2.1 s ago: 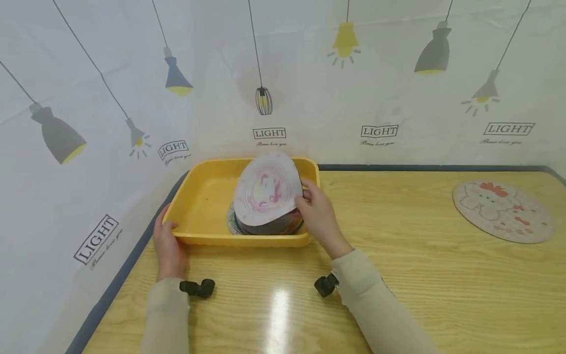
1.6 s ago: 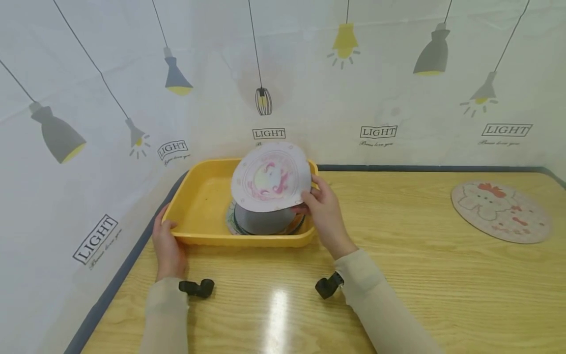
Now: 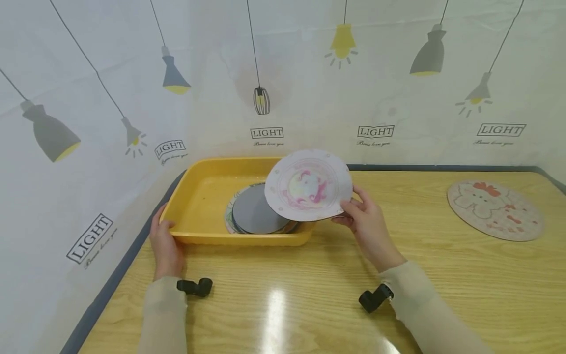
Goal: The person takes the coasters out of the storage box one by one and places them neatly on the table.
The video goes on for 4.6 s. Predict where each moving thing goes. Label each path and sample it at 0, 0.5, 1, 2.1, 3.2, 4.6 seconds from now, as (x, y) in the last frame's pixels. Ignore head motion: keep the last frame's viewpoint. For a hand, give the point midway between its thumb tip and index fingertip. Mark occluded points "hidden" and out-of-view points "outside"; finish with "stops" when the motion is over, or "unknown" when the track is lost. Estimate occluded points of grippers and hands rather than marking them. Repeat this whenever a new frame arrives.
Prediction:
pale pink unicorn coaster: (308, 185) (317, 183) (339, 182) (381, 195) (405, 196) (409, 206)
right hand: (339, 191) (348, 190) (367, 187) (407, 197) (429, 200) (437, 206)

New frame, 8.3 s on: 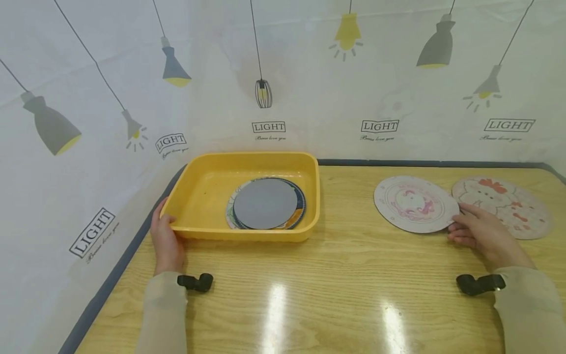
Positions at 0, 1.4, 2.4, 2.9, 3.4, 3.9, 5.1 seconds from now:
right hand: (451, 207) (450, 206) (443, 196) (422, 193) (388, 198) (363, 196) (297, 200)

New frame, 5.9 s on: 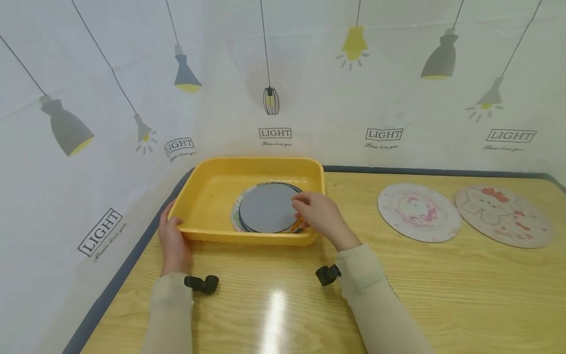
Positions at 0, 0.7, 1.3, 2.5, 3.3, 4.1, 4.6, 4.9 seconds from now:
right hand: (292, 200) (287, 208) (291, 217) (279, 217) (282, 193) (281, 202) (285, 206) (286, 205)

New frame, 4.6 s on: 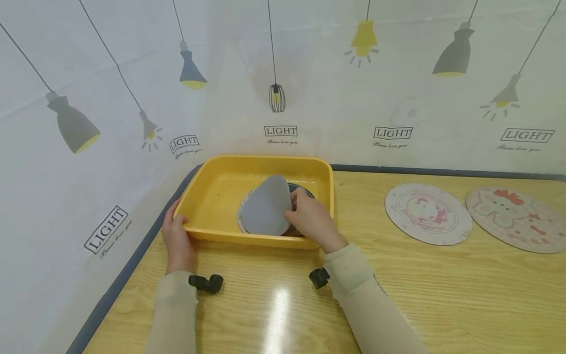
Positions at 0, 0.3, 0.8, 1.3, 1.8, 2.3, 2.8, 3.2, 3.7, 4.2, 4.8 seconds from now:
plain gray round coaster: (267, 207) (271, 208) (272, 206) (272, 205) (272, 201) (269, 209) (270, 206) (270, 201) (269, 196) (274, 181) (282, 186)
right hand: (290, 206) (291, 205) (292, 199) (290, 193) (290, 192) (289, 198) (289, 195) (289, 193) (294, 189) (302, 183) (312, 189)

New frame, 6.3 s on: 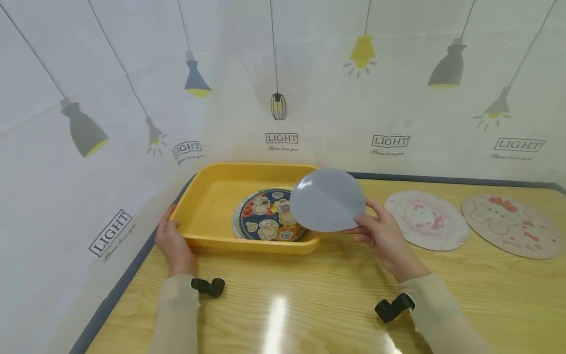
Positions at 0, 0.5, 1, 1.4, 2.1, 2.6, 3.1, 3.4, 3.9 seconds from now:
plain gray round coaster: (327, 201) (339, 205) (343, 213) (348, 213) (362, 205) (361, 209) (358, 217) stops
right hand: (353, 205) (365, 209) (372, 211) (376, 212) (386, 212) (385, 215) (381, 216) stops

